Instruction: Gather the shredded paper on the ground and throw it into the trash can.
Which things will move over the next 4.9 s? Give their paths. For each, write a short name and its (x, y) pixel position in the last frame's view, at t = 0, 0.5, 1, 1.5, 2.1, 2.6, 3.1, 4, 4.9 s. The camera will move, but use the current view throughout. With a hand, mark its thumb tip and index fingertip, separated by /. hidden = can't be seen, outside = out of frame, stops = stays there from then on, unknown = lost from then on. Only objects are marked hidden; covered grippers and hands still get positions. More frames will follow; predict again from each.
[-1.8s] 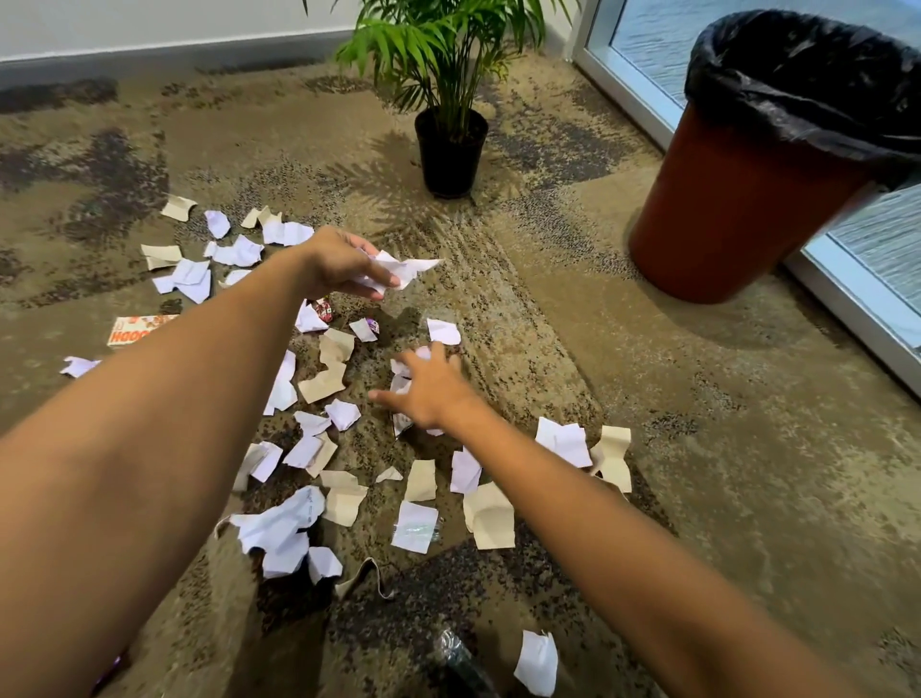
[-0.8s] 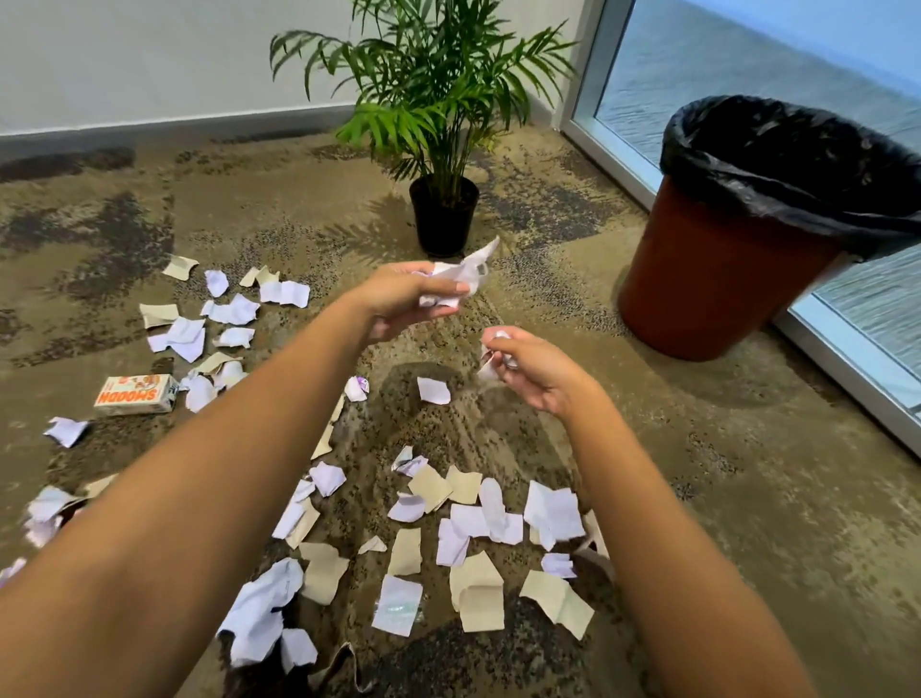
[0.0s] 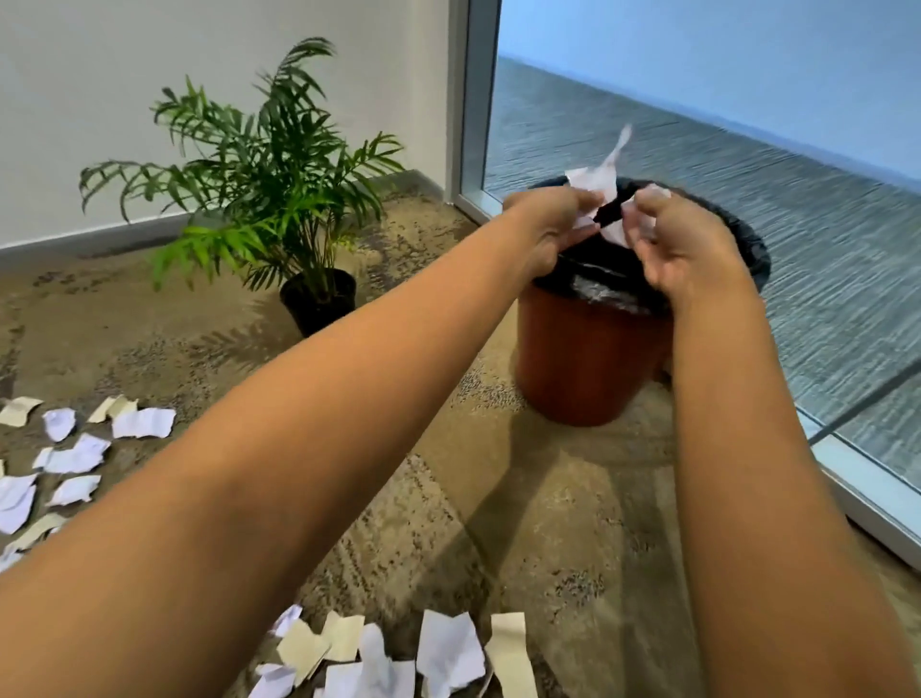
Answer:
bunch of white and beige paper scraps: (450, 652) (450, 652) (450, 652) (450, 652) (411, 674) (350, 684) outside (448, 443) (629, 261)
left hand: (600, 214)/(602, 214) (589, 178)/(593, 181) (422, 359)/(429, 346) (367, 520)/(355, 461) (353, 635)/(367, 555) outside/(377, 605) outside/(326, 664) (404, 389)/(400, 373) (614, 165)/(588, 178)
right hand: (636, 198)/(640, 185) (657, 173)/(634, 204) (452, 320)/(450, 324) (451, 564)/(506, 533) (330, 647)/(435, 585) outside/(365, 628) (357, 696)/(354, 653) (420, 429)/(421, 411) (666, 186)/(649, 211)

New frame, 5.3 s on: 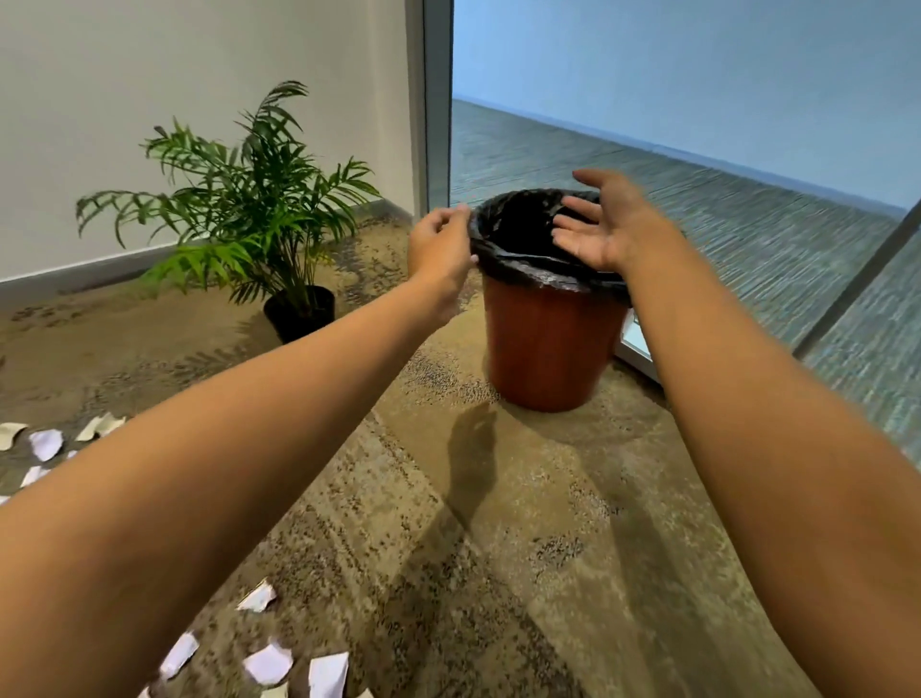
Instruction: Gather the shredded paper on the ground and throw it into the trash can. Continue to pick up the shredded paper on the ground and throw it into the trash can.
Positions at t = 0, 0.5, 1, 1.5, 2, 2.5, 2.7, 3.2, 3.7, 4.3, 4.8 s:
clear plastic wrapper: outside outside outside outside outside hidden hidden hidden (238, 555) hidden hidden
bunch of beige paper scraps: outside outside outside outside outside outside (344, 678) (324, 626) (324, 626) (297, 680) (311, 634)
left hand: (457, 213)/(473, 220) (324, 369)/(341, 382) (329, 589)/(331, 595) outside outside outside outside (303, 587)/(304, 584) (245, 547)/(257, 530) (211, 561)/(240, 549) (220, 564)/(229, 578)
right hand: (561, 177)/(547, 205) (345, 341)/(353, 340) (349, 580)/(331, 537) outside/(299, 672) outside/(289, 682) (334, 693)/(310, 647) outside/(342, 635) outside (313, 568)/(329, 566) outside/(265, 635) (287, 663)/(300, 637)

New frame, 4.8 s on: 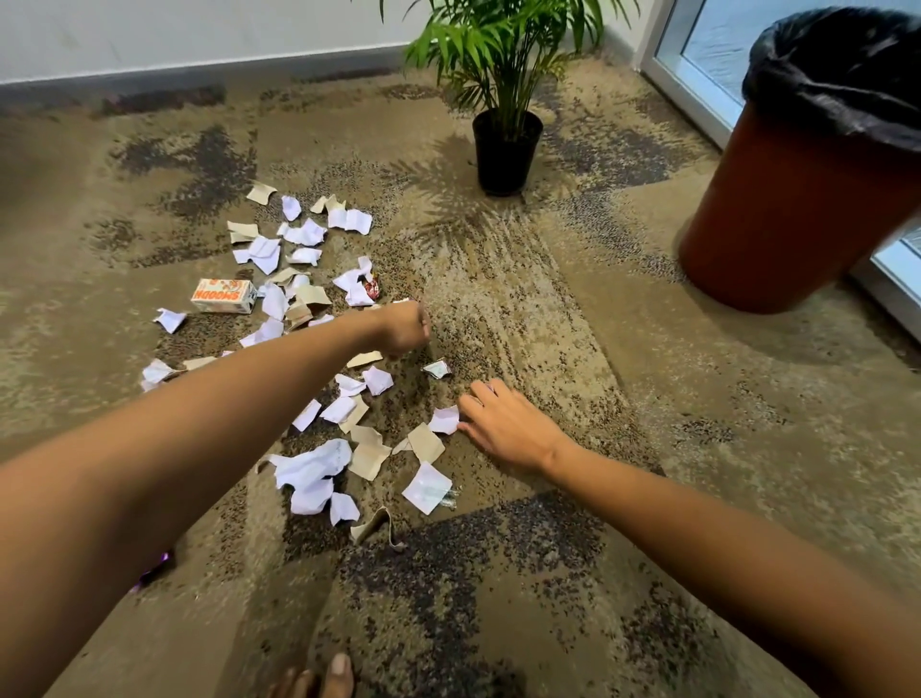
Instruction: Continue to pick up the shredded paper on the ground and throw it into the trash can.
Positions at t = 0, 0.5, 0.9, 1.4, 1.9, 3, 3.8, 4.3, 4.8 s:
bunch of beige paper scraps: (475, 408) (490, 382) (502, 366) (465, 428) (378, 460) (509, 308) outside hidden hidden
left hand: (418, 333)/(423, 346) (457, 341)/(426, 352) (450, 367)/(434, 346) (415, 318)/(412, 310) (386, 292)/(385, 292) (500, 239)/(500, 237) outside (857, 3)/(858, 13) (561, 170)/(577, 179)
right hand: (458, 419)/(465, 408) (474, 366)/(471, 359) (483, 353)/(481, 348) (426, 432)/(433, 394) (353, 483)/(390, 407) (514, 315)/(514, 307) outside outside (689, 123)/(683, 121)

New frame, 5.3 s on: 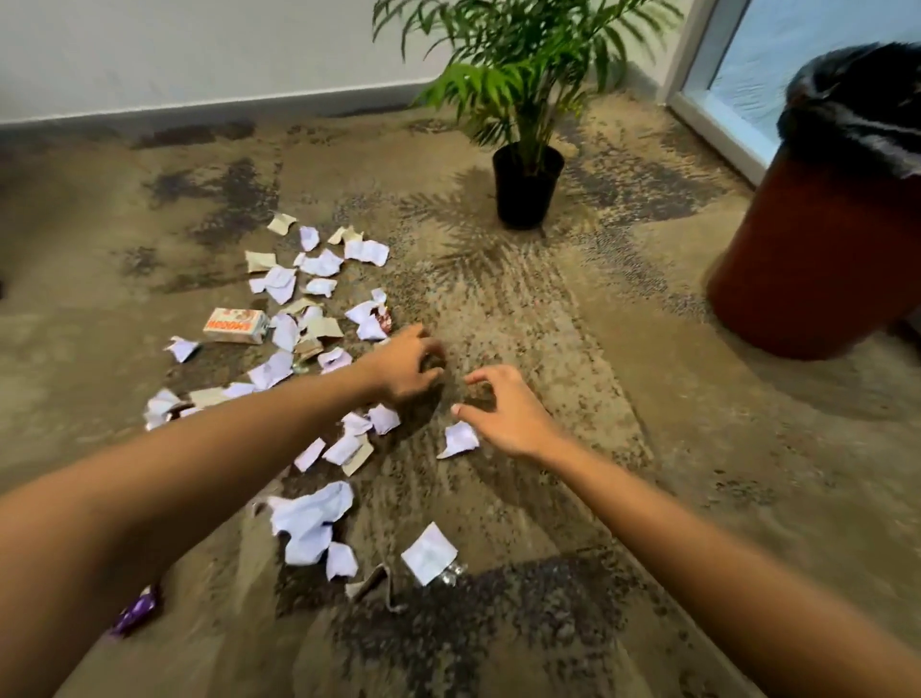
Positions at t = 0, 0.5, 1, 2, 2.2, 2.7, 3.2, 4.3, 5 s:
large wad of white paper scraps: (309, 520) (329, 508) (347, 466) (347, 398) (344, 336) (363, 309) (396, 289) (513, 257) (533, 263)
handful of white and beige paper pieces: (429, 554) (421, 558) (399, 511) (401, 419) (397, 420) (352, 473) (344, 466) (417, 458) (419, 438)
left hand: (441, 373)/(439, 361) (356, 540)/(382, 445) (354, 503)/(370, 430) (340, 404)/(359, 378) (342, 341)/(347, 323) (356, 306)/(362, 297) (392, 284)/(396, 282) (504, 255)/(508, 259) (525, 260)/(536, 258)
right hand: (453, 409)/(462, 385) (374, 601)/(391, 505) (370, 513)/(396, 454) (419, 440)/(391, 380) (410, 436)/(386, 384) (253, 517)/(275, 443) (357, 472)/(318, 449) (394, 490)/(420, 447) (467, 467)/(418, 448)

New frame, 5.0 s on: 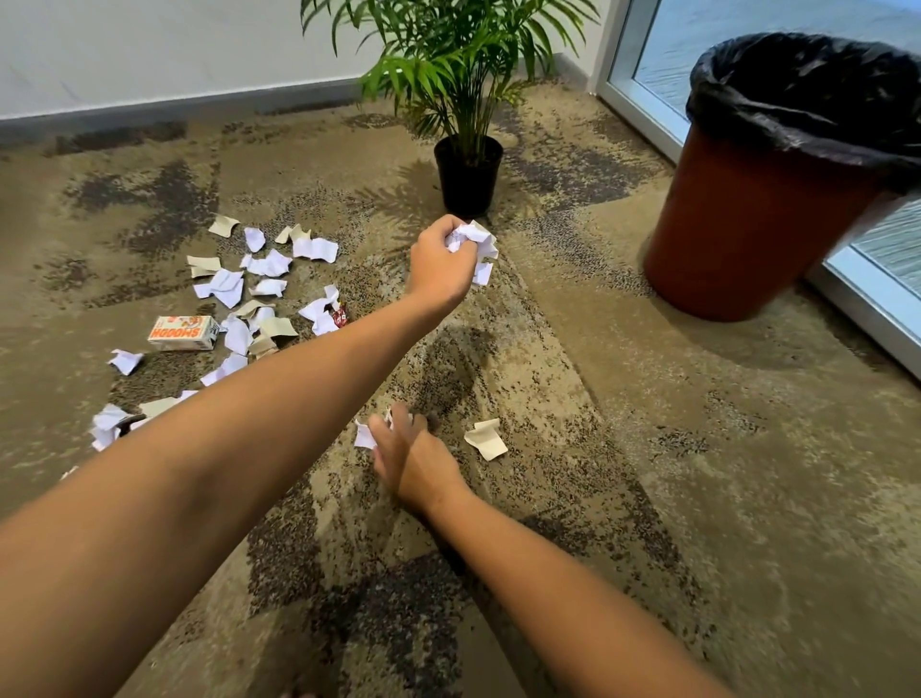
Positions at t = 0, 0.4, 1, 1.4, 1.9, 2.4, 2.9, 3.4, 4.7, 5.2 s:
large wad of white paper scraps: (475, 249) (472, 247) (472, 248) (463, 212) (541, 159) (832, 9) hidden hidden hidden hidden
handful of white and beige paper pieces: (381, 429) (390, 420) (389, 424) (437, 353) (626, 185) (912, 25) hidden hidden hidden hidden
left hand: (467, 247)/(477, 244) (464, 245)/(474, 242) (462, 245)/(472, 243) (452, 213)/(461, 213) (534, 162)/(542, 149) outside/(815, 10) (848, 9)/(836, 37) (666, 155)/(659, 143) (411, 454)/(438, 439) (406, 393)/(438, 379)
right hand: (429, 449)/(380, 438) (409, 449)/(385, 401) (398, 459)/(402, 422) (433, 376)/(429, 381) (609, 204)/(610, 206) (875, 48)/(895, 41) (900, 60)/(891, 98) (786, 95)/(797, 80) (433, 478)/(419, 472) (401, 487)/(410, 481)

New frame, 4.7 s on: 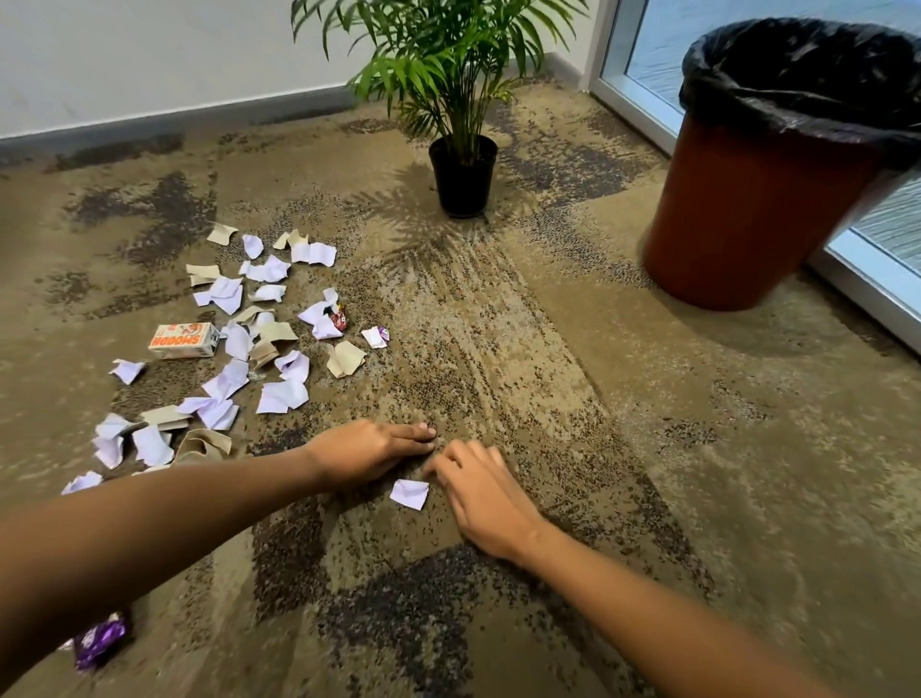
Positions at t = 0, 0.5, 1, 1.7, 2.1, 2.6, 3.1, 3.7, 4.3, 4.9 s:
small square white paper scrap: (410, 494) (405, 491) (416, 453) (433, 413) (437, 412) (465, 385) (428, 344) (407, 343) (387, 342) (380, 339)
white paper scraps with red wrapper: (325, 317) (325, 317) (325, 317) (325, 317) (325, 317) (325, 317) (325, 317) (330, 295) (329, 289) (328, 268)
left hand: (415, 453)/(441, 438) (408, 392)/(440, 377) (381, 347)/(329, 321) (401, 320)/(382, 311) (382, 330)/(384, 332) (326, 258)/(332, 278) (298, 281)/(291, 300) (357, 300)/(324, 283) (327, 296)/(328, 293) (329, 267)/(331, 277)
right hand: (438, 476)/(423, 471) (406, 487)/(414, 480) (406, 450)/(418, 456) (425, 413)/(428, 423) (429, 412)/(429, 424) (457, 386)/(447, 398) (415, 345)/(410, 341) (388, 336)/(392, 335) (396, 340)/(390, 335) (353, 329)/(377, 336)

